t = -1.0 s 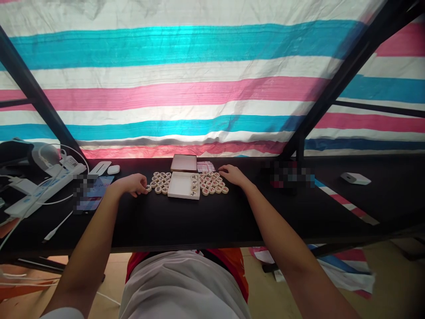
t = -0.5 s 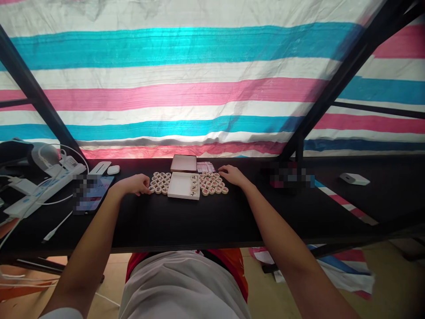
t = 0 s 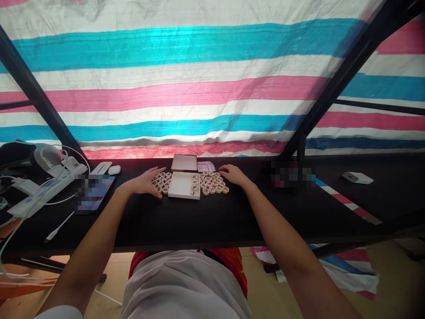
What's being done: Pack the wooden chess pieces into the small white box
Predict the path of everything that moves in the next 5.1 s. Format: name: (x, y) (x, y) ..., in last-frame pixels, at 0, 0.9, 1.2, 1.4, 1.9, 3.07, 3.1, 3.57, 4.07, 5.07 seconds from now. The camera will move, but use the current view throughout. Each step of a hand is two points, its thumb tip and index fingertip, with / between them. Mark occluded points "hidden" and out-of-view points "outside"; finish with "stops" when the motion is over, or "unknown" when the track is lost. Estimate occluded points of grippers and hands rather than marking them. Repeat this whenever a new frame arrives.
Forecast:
round wooden chess piece, dark character: (194, 191) (194, 191) (194, 191) (194, 191) (194, 191) (196, 190) (196, 190) (194, 190) (178, 185) (150, 177)
left hand: (161, 198)/(164, 168) (170, 199)/(173, 172) (172, 199)/(173, 173) (172, 199)/(174, 174) (172, 198)/(173, 172) (200, 202)/(200, 194) (200, 202)/(200, 194) (198, 197)/(198, 196) (152, 168)/(154, 173) (153, 176)/(153, 177)
right hand: (220, 172)/(218, 171) (202, 181)/(201, 173) (202, 181)/(202, 174) (202, 181)/(201, 174) (205, 175)/(204, 170) (216, 172)/(215, 169) stops

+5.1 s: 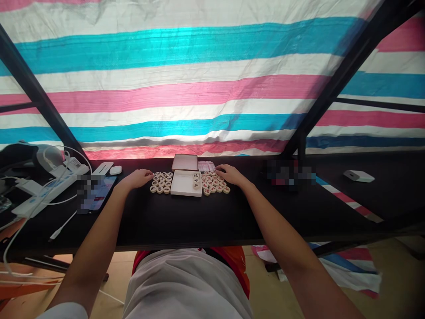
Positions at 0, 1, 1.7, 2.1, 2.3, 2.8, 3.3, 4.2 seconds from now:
round wooden chess piece, dark character: (197, 185) (197, 185) (196, 184) (195, 183) (189, 185) (167, 182) (146, 180) (149, 178)
left hand: (154, 176)/(154, 176) (200, 199)/(199, 191) (201, 200)/(201, 188) (200, 199)/(200, 187) (199, 196)/(199, 187) (150, 175)/(148, 178) (150, 177)/(144, 183) (153, 177)/(149, 181)

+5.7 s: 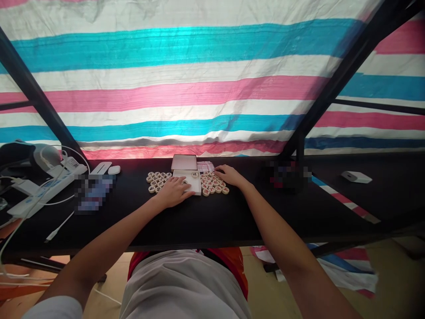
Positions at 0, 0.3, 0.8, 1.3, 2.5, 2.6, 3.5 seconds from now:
round wooden chess piece, dark character: (185, 181) (170, 181) (145, 181) (144, 185) (149, 186) (149, 186) hidden
left hand: (193, 192)/(190, 187) (189, 190)/(188, 190) (151, 178)/(146, 183) (148, 185)/(141, 188) (155, 194)/(146, 194) (156, 194)/(146, 195) (160, 188)/(152, 189)

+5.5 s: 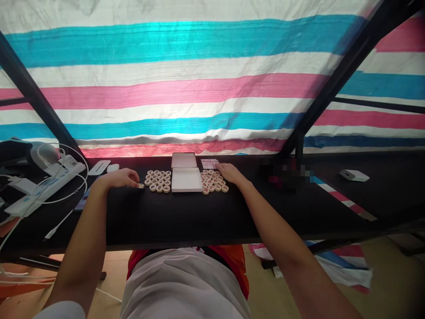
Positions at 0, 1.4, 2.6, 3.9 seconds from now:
folded paper chessboard with red lines: (210, 164) (224, 165) (188, 199) (186, 213)
left hand: (140, 188)/(138, 185) (168, 178)/(168, 179) (185, 206)/(184, 208) (179, 205)/(177, 203)
right hand: (216, 166)/(214, 170) (227, 167)/(227, 155) (193, 202)/(199, 186) (198, 199)/(199, 190)

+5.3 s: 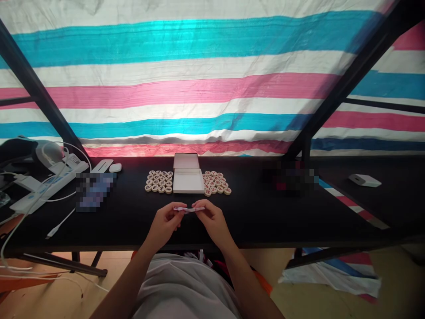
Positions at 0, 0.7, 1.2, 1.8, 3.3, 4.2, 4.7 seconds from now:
folded paper chessboard with red lines: (189, 209) (187, 200) (187, 179) (186, 183) stops
round wooden chess piece, red character: (207, 174) (207, 174) (207, 174) (207, 174) (207, 174) (206, 171) (199, 173)
left hand: (186, 212)/(186, 207) (179, 207)/(182, 208) (184, 211)/(185, 209) (188, 217)/(189, 221) (189, 219)/(191, 222) (193, 212)/(193, 212) (189, 199)/(191, 194)
right hand: (197, 210)/(194, 212) (203, 211)/(190, 205) (198, 194)/(187, 180) (220, 170)/(214, 167) (221, 173)/(218, 172) (208, 172)/(207, 171) (197, 175)/(198, 175)

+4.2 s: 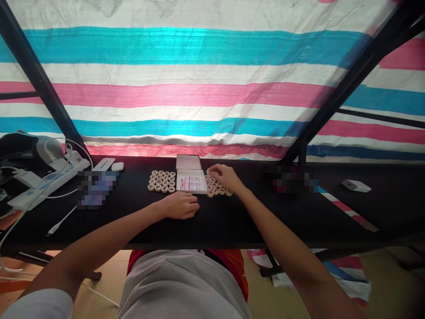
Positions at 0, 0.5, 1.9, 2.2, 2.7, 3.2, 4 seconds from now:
round wooden chess piece, red character: (209, 172) (201, 174) hidden hidden hidden (199, 174) (199, 174)
left hand: (196, 212)/(196, 212) (192, 199)/(193, 194) (196, 210)/(197, 207) (195, 203)/(194, 202) (192, 197)/(190, 196) stops
right hand: (211, 173)/(210, 172) (199, 176)/(199, 176) (193, 177)/(193, 177) (195, 179)/(191, 180) (193, 178)/(188, 177) (210, 171)/(205, 171) (221, 171)/(218, 169)

